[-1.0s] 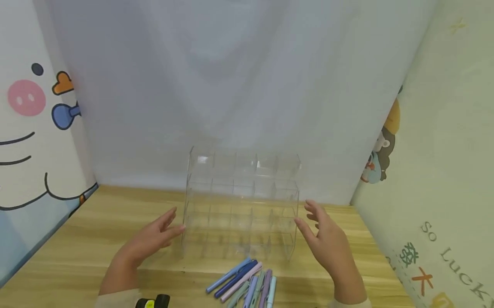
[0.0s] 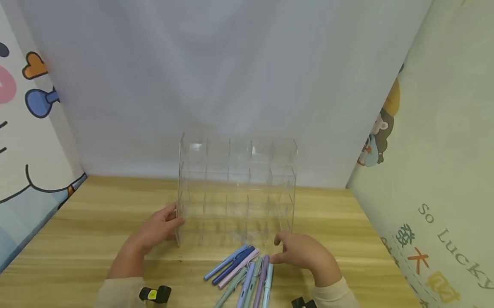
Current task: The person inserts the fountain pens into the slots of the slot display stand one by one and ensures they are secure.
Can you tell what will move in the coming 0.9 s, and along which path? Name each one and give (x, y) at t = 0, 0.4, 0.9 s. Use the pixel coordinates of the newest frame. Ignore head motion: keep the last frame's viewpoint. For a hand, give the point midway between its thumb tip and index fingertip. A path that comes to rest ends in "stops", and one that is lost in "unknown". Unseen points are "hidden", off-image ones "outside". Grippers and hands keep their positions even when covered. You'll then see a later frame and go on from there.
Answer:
right hand: (268, 249) (264, 257) (262, 263)

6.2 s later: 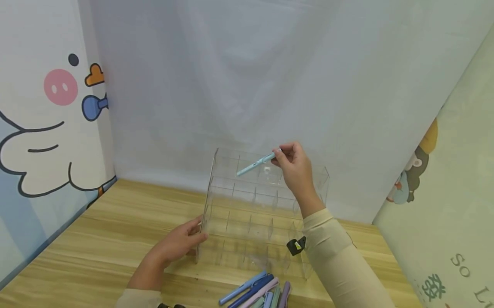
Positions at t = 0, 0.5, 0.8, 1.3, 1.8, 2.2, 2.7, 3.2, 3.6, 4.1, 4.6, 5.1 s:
purple fountain pen: (284, 297) (284, 297) (284, 297) (284, 297) (284, 297) (284, 297) (284, 297) (289, 306) (292, 301) (302, 292) (309, 284) (302, 280)
right hand: (272, 150) (285, 149) (305, 182) (325, 214) (300, 243) (288, 264) (283, 278) (286, 285) (291, 282) (296, 273) (297, 265) (284, 260)

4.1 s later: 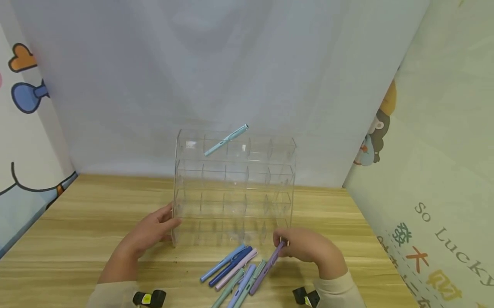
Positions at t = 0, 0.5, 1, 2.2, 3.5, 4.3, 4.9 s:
purple fountain pen: (267, 268) (271, 260) (264, 257) (275, 229) (307, 183) (312, 178) (299, 155)
right hand: (272, 246) (272, 239) (259, 236) (277, 207) (322, 179) (327, 178) (315, 153)

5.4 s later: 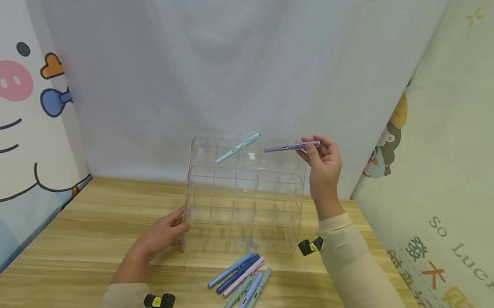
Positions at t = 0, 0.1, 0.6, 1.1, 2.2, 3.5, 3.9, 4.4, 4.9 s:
purple fountain pen: (293, 147) (290, 146) (283, 143) (271, 147) (260, 151) stops
right hand: (305, 141) (302, 139) (293, 136) (280, 137) (269, 140) (287, 141) (297, 157) (294, 182) (292, 194)

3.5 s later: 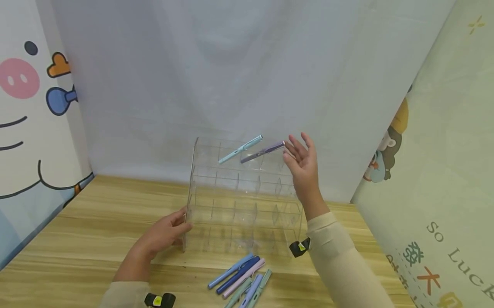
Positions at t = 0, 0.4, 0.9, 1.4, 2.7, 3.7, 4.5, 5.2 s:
green fountain pen: (260, 290) (260, 290) (260, 290) (260, 290) (260, 290) (258, 293) (264, 285) (276, 272)
right hand: (289, 143) (299, 159) (296, 184) (294, 195) (264, 250) (267, 269) (274, 262) (279, 252)

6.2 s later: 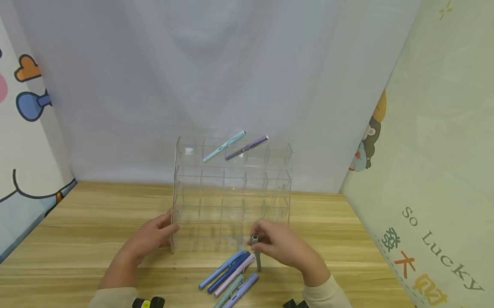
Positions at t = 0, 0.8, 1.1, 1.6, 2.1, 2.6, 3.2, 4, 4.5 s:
green fountain pen: (257, 253) (267, 224) (271, 215) (276, 209) (288, 191) (297, 159) (292, 136) (271, 149) (268, 150)
right hand: (248, 239) (271, 204) (281, 196) (286, 189) (297, 173) (305, 144) (300, 122) (277, 136) (274, 138)

